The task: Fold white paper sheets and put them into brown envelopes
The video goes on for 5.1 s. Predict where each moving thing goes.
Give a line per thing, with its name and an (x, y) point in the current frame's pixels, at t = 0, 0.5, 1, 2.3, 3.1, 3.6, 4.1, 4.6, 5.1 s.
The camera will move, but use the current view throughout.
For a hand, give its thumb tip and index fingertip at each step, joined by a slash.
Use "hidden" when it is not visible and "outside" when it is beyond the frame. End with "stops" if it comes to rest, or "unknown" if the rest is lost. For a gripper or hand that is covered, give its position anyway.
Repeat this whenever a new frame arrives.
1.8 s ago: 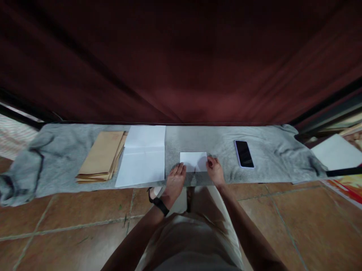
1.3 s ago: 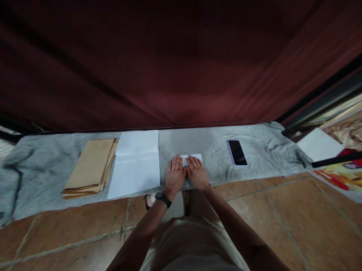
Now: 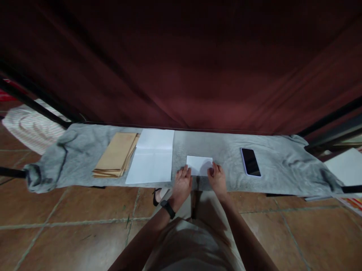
brown envelope: (116, 151) (116, 151) (116, 151) (117, 152) (115, 146) (68, 128) (123, 143) (161, 154) (166, 159)
left hand: (191, 178)/(192, 170) (134, 159)/(128, 152) (195, 174)/(199, 165) (127, 150)/(113, 145) (111, 155)/(96, 151) (71, 144)/(61, 142) unknown
right hand: (210, 170)/(211, 163) (203, 172)/(206, 162) (202, 173)/(201, 164) (204, 170)/(204, 161) (204, 169)/(204, 160) (173, 163)/(168, 152) (178, 175)/(168, 170) (186, 165)/(182, 164) (187, 166)/(185, 167)

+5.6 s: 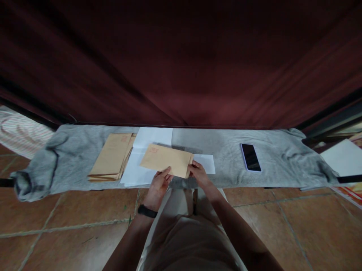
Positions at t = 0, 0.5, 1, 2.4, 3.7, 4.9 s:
folded white paper: (204, 163) (204, 163) (204, 163) (204, 163) (204, 163) (207, 156)
brown envelope: (167, 160) (170, 163) (171, 166) (158, 164) stops
left hand: (172, 169)/(166, 171) (177, 181)/(174, 170) (176, 181)/(179, 155) (163, 176)/(166, 153) (202, 183)/(197, 167) (207, 178)/(202, 163)
right hand: (186, 166)/(184, 165) (190, 166)/(187, 164) (191, 166)/(186, 164) (197, 169)/(196, 160) (212, 165)/(213, 160) (216, 158)/(216, 152)

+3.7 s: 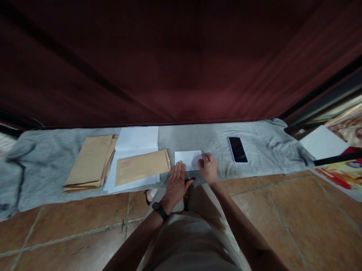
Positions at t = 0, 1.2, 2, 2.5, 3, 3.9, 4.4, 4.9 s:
folded white paper: (188, 160) (194, 153) stops
left hand: (191, 180)/(185, 165) (196, 175)/(189, 160) (192, 160)/(186, 150) (188, 160)/(187, 149) (187, 159)/(184, 149) (190, 176)/(186, 164) (185, 166)/(184, 158) (191, 162)/(189, 156)
right hand: (201, 161)/(201, 156) (204, 154)/(205, 147) (206, 153)/(206, 145) (190, 157)/(189, 150) (203, 157)/(204, 149) (201, 172)/(201, 161) (203, 171)/(205, 161) (201, 165)/(197, 157)

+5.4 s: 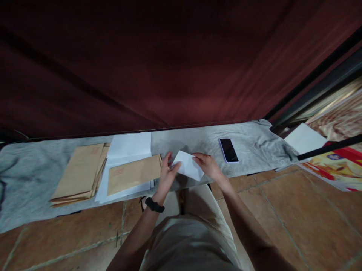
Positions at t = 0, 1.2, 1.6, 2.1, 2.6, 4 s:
left hand: (180, 163)/(175, 155) (190, 169)/(185, 158) (185, 172)/(179, 161) (183, 182)/(179, 169) (176, 184)/(173, 170) (155, 181)/(149, 158)
right hand: (194, 158)/(189, 157) (187, 169)/(187, 159) (193, 165)/(194, 156) (190, 171)/(190, 161) (190, 178)/(188, 167) (158, 167)/(155, 167)

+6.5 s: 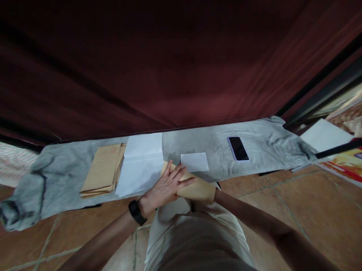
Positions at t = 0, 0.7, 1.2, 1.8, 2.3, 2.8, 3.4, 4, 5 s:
brown envelope: (188, 184) (188, 185) (177, 179) (164, 173) (160, 171) (157, 172) (158, 172) (160, 172) (164, 171)
left hand: (179, 194)/(195, 178) (180, 192)/(197, 179) (173, 188)/(185, 170) (166, 181)/(170, 160) (162, 181)/(164, 159) (160, 181)/(160, 159) (162, 183)/(162, 159) (162, 184)/(163, 159) (166, 181)/(168, 159)

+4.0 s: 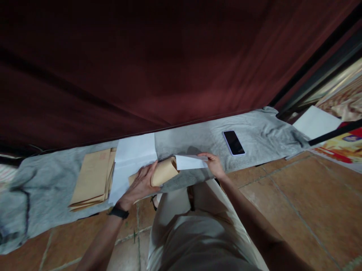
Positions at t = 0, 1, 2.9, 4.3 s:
brown envelope: (155, 175) (159, 174) hidden (182, 151)
left hand: (159, 187)/(157, 162) (162, 183)/(163, 161) (157, 171)/(154, 165) (181, 166)/(174, 157)

